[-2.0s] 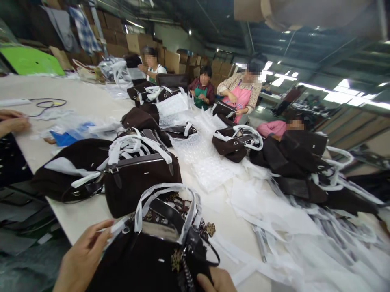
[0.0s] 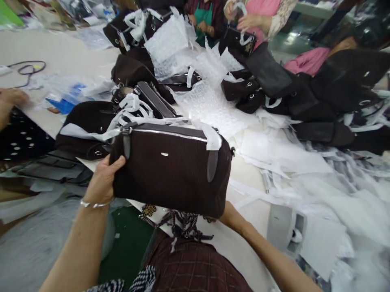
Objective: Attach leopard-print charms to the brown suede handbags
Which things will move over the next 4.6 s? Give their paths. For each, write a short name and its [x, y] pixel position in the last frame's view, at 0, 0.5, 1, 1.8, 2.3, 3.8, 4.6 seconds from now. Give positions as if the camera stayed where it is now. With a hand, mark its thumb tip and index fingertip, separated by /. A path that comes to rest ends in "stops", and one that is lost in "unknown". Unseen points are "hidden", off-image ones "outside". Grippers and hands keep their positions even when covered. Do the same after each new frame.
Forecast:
brown suede handbag: [171, 170] [169, 182] stops
leopard-print flower charm: [148, 211] [147, 211] [152, 208] [130, 225] [176, 217] [177, 197] [187, 191]
pile of leopard-print charms: [186, 225] [193, 213] [207, 204] [214, 188] [220, 185] stops
left hand: [127, 157]/[127, 151] [146, 211]/[142, 203] [154, 211]/[150, 202] [135, 225]/[139, 220] [176, 220]/[177, 213] [177, 186]/[176, 186] [192, 184]/[188, 181]
right hand: [211, 211]/[210, 207] [193, 240]/[189, 232] [217, 205]/[215, 202] [209, 221]/[206, 220] [187, 237]/[188, 215] [177, 196]/[181, 186] [194, 188]/[192, 188]

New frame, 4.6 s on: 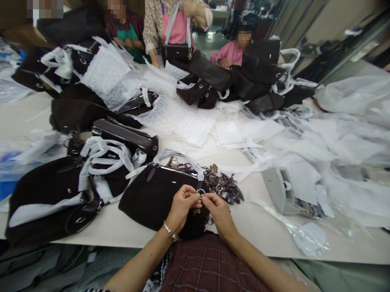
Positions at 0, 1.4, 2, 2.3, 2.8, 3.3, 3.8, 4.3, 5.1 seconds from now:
brown suede handbag: [160, 200] [164, 201] [178, 227] [183, 215] [178, 193] [176, 183] [175, 179] [174, 174] [170, 218]
leopard-print flower charm: [199, 203] [209, 200] [217, 209] [215, 198] [208, 186] [204, 182] [203, 182] [203, 182] [195, 195]
left hand: [200, 194]/[195, 193] [203, 180]/[198, 180] [201, 181]/[199, 181] [204, 173]/[203, 177] [198, 167]/[200, 169] [196, 166]/[198, 168] [197, 167]/[199, 169] [197, 167]/[198, 166] [196, 185]/[196, 192]
right hand: [204, 196]/[201, 198] [215, 191]/[211, 194] [217, 193]/[214, 198] [215, 184]/[215, 191] [209, 171]/[209, 179] [205, 168]/[207, 176] [203, 169]/[206, 177] [204, 168]/[205, 173] [189, 218]/[187, 211]

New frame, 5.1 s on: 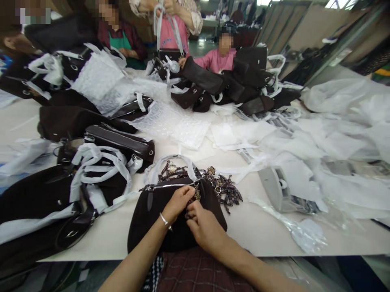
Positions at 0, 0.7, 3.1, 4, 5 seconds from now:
leopard-print flower charm: [194, 199] [201, 203] [198, 196] [185, 195] [182, 196]
left hand: [195, 189]/[195, 195] [199, 194]/[200, 193] [204, 180]/[203, 187] [184, 196]/[184, 191] [181, 193]/[182, 197]
right hand: [190, 223]/[187, 216] [200, 219]/[203, 214] [254, 197]/[254, 190] [204, 194]/[202, 196] [193, 193]/[192, 198]

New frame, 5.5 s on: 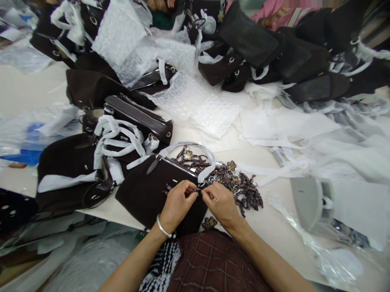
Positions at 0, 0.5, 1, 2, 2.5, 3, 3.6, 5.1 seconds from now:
left hand: [195, 193]/[196, 190] [195, 189]/[201, 189] [200, 197]/[203, 198] [198, 188]/[198, 187] [197, 186]/[198, 188] [198, 184]/[197, 187] [198, 187]/[196, 191] [186, 174]/[190, 178]
right hand: [205, 191]/[205, 198] [204, 191]/[203, 195] [209, 190]/[206, 182] [201, 193]/[201, 199] [204, 193]/[202, 198] [203, 189]/[200, 193] [204, 190]/[199, 193] [207, 186]/[205, 179]

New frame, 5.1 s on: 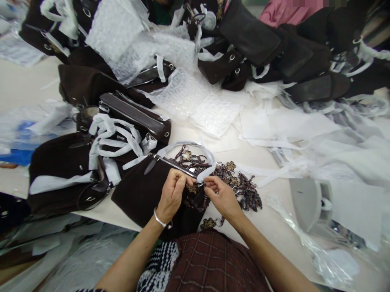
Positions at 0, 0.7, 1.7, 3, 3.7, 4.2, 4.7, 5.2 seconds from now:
leopard-print flower charm: [195, 195] [200, 198] [199, 196] [202, 196] [203, 195] [202, 194] [206, 193] [208, 192]
left hand: [184, 176]/[189, 181] [200, 186]/[202, 191] [194, 183]/[195, 181] [204, 180]/[207, 180] [206, 178]/[204, 184] [205, 178]/[204, 183] [206, 179]/[205, 185] [210, 182]/[207, 184]
right hand: [207, 188]/[204, 181] [208, 186]/[208, 183] [205, 185]/[205, 183] [208, 180]/[209, 184] [225, 191]/[223, 197] [216, 175]/[213, 170] [210, 178]/[211, 180] [213, 178]/[212, 181]

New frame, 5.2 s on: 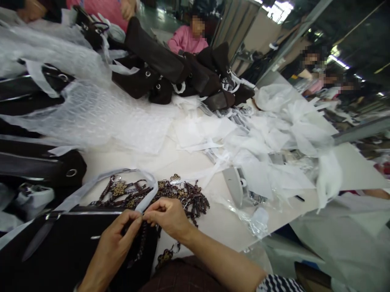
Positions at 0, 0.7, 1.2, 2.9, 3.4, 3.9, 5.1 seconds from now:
brown suede handbag: [73, 251] [73, 251] [73, 251] hidden hidden hidden [188, 35]

